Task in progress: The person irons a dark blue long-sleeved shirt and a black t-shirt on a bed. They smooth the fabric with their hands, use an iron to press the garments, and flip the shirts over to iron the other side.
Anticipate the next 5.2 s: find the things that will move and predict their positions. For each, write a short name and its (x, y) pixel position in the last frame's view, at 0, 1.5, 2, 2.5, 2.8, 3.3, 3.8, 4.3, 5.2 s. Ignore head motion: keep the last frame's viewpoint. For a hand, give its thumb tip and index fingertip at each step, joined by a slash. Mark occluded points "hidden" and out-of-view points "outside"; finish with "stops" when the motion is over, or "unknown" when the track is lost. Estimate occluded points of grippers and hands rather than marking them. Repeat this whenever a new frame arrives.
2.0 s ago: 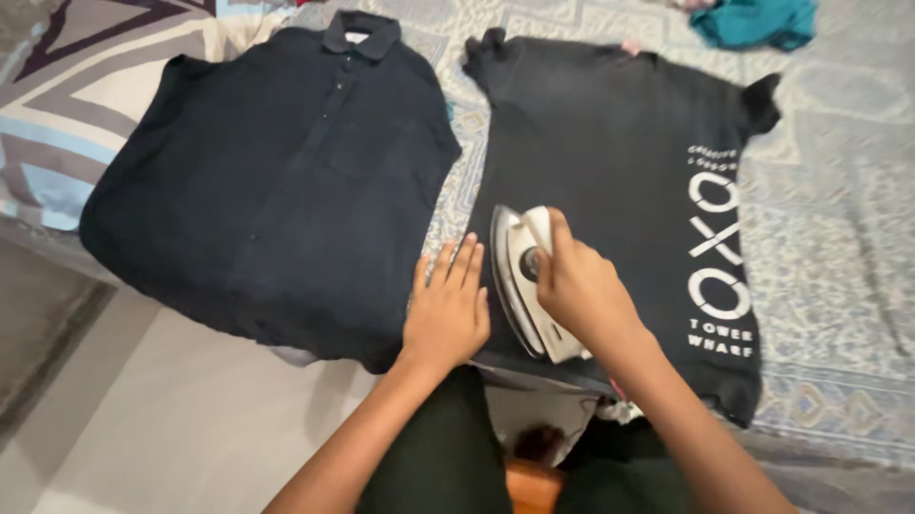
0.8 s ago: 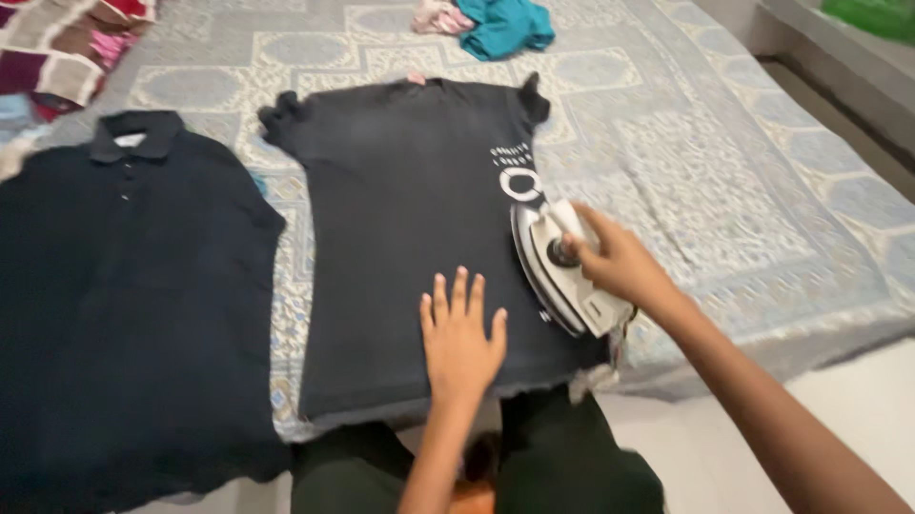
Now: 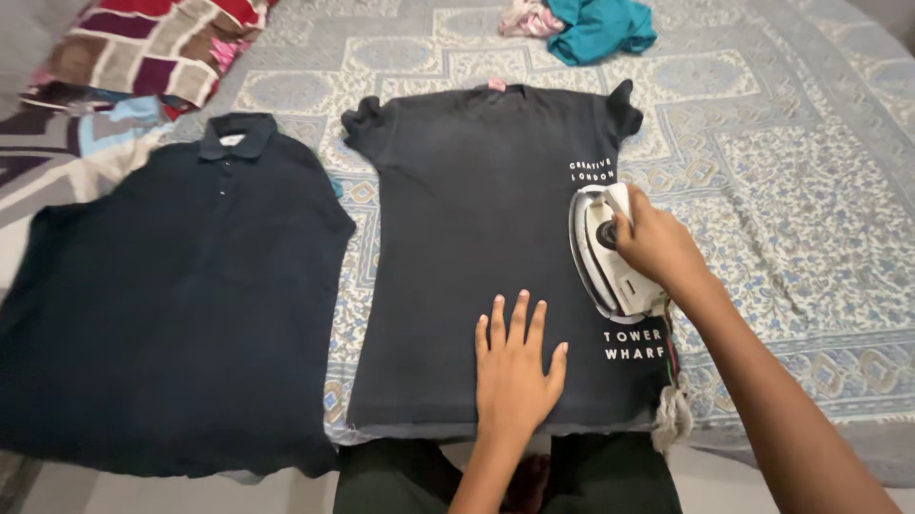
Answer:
white electric iron: (615, 254) (609, 141) (596, 110) (605, 150) (573, 182) (551, 116) (549, 210) (493, 122) (503, 149)
left hand: (562, 346)/(537, 303) (540, 194)/(526, 163) (514, 178)/(504, 155) (508, 188)/(491, 164) (512, 191)/(494, 167) (508, 186)/(490, 162) (499, 185)/(477, 161) (493, 186)/(470, 156) (477, 156)/(449, 146)
right hand: (621, 218)/(633, 187) (611, 104)/(625, 85) (598, 74)/(612, 67) (624, 139)/(637, 98) (579, 146)/(588, 116) (552, 78)/(566, 67) (543, 174)/(551, 142) (490, 86)/(498, 63) (494, 117)/(500, 92)

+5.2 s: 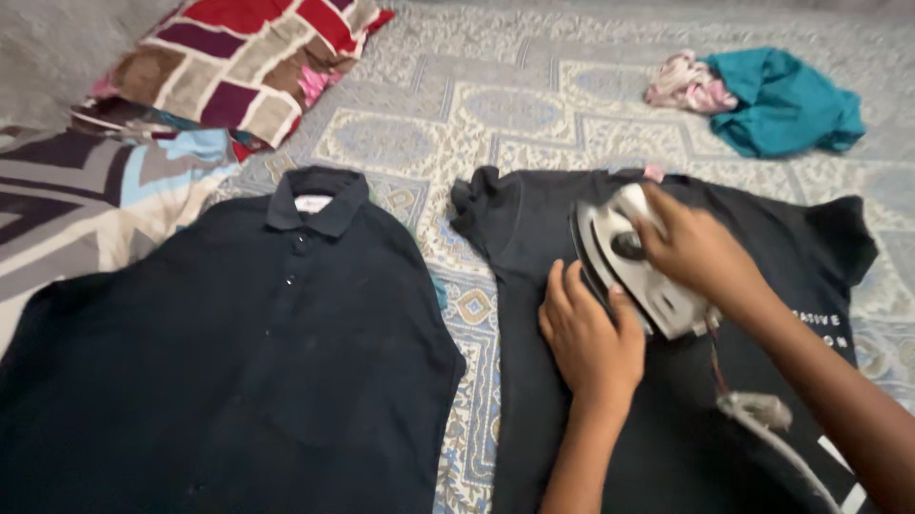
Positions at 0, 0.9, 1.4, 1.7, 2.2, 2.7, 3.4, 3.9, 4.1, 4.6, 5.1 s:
white electric iron: (639, 268) (656, 367) (553, 250) (533, 212) (526, 206) (535, 206) (537, 210) (539, 207) (542, 205) (529, 205) (534, 217)
left hand: (616, 290)/(571, 264) (569, 278)/(550, 259) (476, 223)/(445, 220) (463, 212)/(444, 209) (449, 198)/(433, 213) (459, 213)/(453, 186) (429, 221)/(419, 206) (483, 237)/(471, 215) (464, 231)/(447, 202) (441, 236)/(427, 205) (452, 237)/(426, 203)
right hand: (636, 225)/(645, 189) (650, 314)/(659, 263) (548, 204)/(561, 170) (524, 163)/(536, 135) (521, 159)/(533, 135) (547, 171)/(560, 136) (545, 171)/(557, 141) (553, 172)/(565, 139) (558, 174)/(576, 139) (519, 160)/(532, 134) (525, 184)/(534, 146)

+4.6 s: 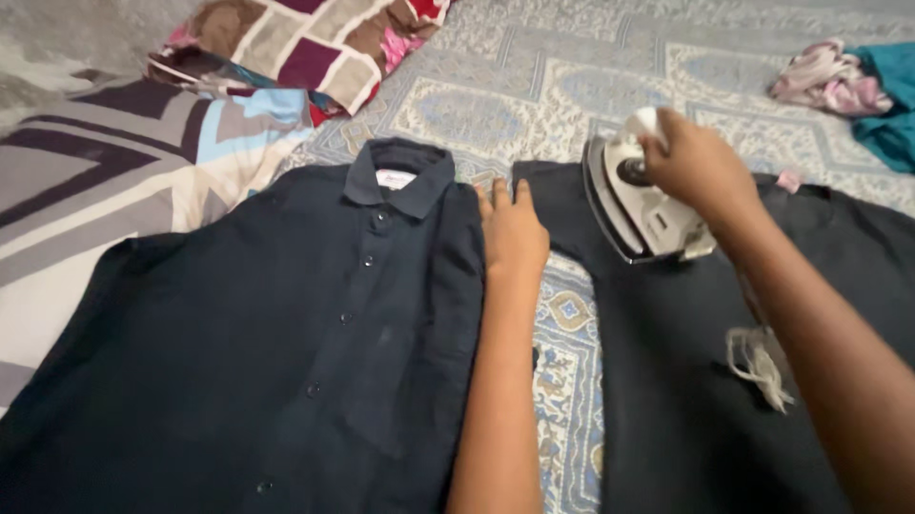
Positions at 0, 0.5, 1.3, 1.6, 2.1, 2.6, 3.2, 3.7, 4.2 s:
white electric iron: (643, 197) (656, 211) (600, 196) (639, 227) (582, 214) (681, 291) (688, 209) (812, 294) outside
left hand: (529, 221)/(519, 184) (542, 223)/(519, 182) (541, 223)/(525, 183) (537, 213)/(519, 173) (521, 206)/(518, 165) (553, 205)/(545, 161) (632, 239)/(619, 203) (618, 237)/(610, 203) (854, 388)/(834, 327)
right hand: (644, 143)/(661, 114) (656, 171)/(669, 127) (606, 141)/(621, 115) (639, 176)/(654, 140) (586, 169)/(601, 136) (673, 232)/(677, 202) (704, 154)/(722, 127) (834, 252)/(850, 213) outside

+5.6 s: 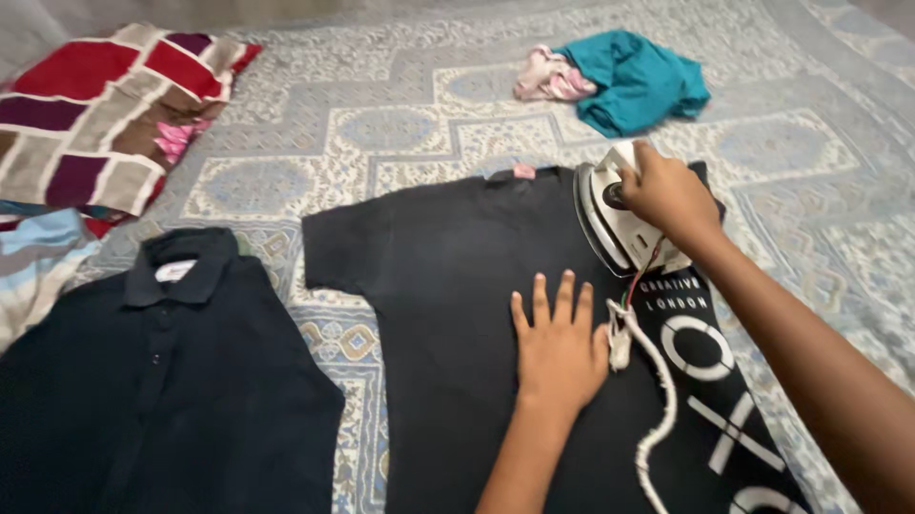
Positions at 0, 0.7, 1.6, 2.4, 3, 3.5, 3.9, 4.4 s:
white electric iron: (623, 214) (780, 322) outside outside stops
left hand: (603, 331)/(582, 284) (598, 348)/(580, 301) (688, 449)/(648, 386) (678, 311)/(653, 273) (681, 299)/(652, 261) stops
right hand: (622, 174)/(635, 152) (823, 363)/(802, 276) (894, 366)/(910, 344) (892, 362)/(908, 340) (881, 341)/(875, 316) (696, 228)/(702, 210) (794, 214)/(795, 206) (753, 215)/(742, 200)

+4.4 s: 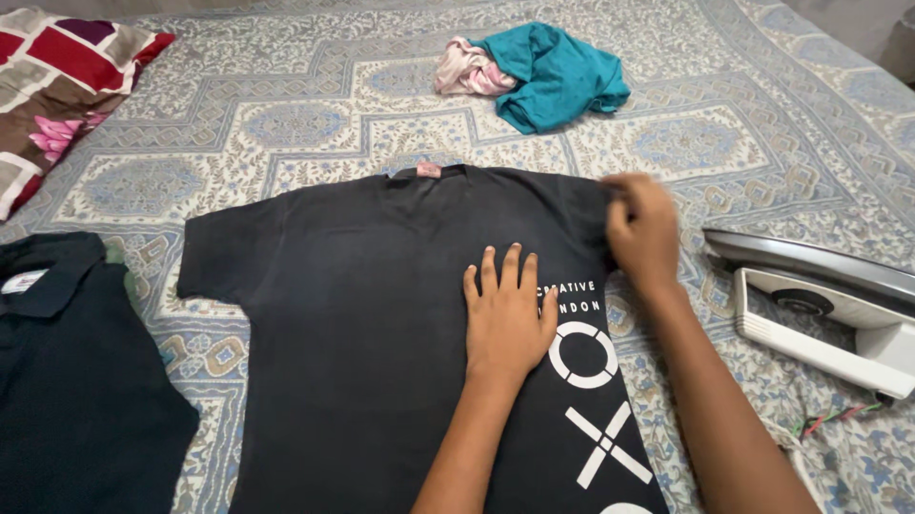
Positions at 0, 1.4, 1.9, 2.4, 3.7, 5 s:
white electric iron: (818, 308) (818, 308) (818, 308) (818, 308) (630, 244) (780, 313)
black t-shirt with white lettering: (429, 383) (414, 372) (416, 379) (411, 368) (413, 383) (413, 383)
left hand: (552, 292)/(528, 253) (614, 337)/(598, 290) (599, 339)/(601, 294) (603, 319)/(594, 283) (561, 315)/(536, 267) (521, 451)/(499, 394)
right hand: (623, 205)/(614, 191) (659, 183)/(668, 173) (642, 242)/(665, 206) (653, 235)/(646, 218) (608, 193)/(645, 192) (752, 425)/(761, 378)

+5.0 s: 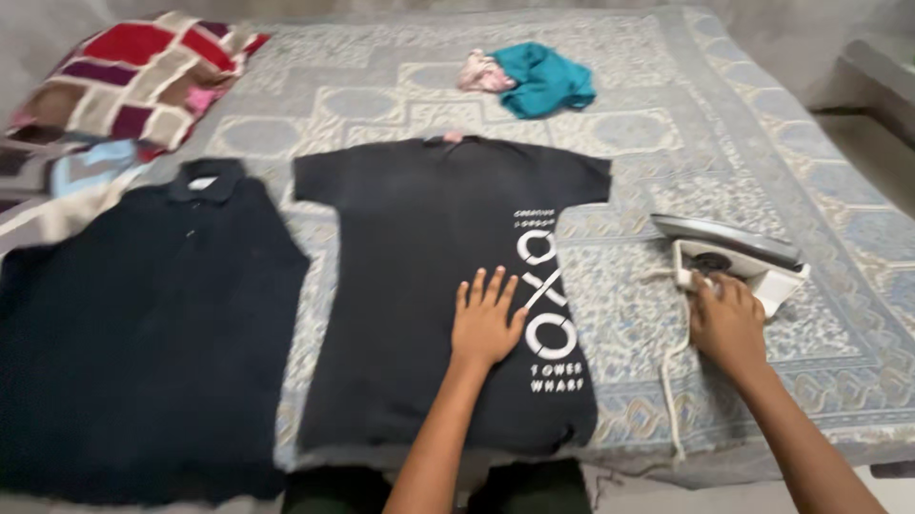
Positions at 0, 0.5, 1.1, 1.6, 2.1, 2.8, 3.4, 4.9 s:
white electric iron: (732, 266) (730, 242) stops
black t-shirt with white lettering: (448, 278) (448, 278) (465, 273) (479, 266) (479, 266) (484, 261) (475, 267) (458, 357)
left hand: (524, 311)/(512, 277) (380, 369)/(342, 333) (319, 405)/(318, 397) (360, 290)/(356, 274) (394, 163)/(375, 136) (391, 161)/(369, 138) (381, 162)/(371, 152) (315, 327)/(317, 305)
right hand: (683, 305)/(689, 272) (580, 384)/(599, 352) (613, 392)/(619, 380) (597, 290)/(600, 284) (558, 165)/(573, 138) (563, 145)/(573, 141) (554, 158)/(566, 148) (618, 323)/(611, 303)

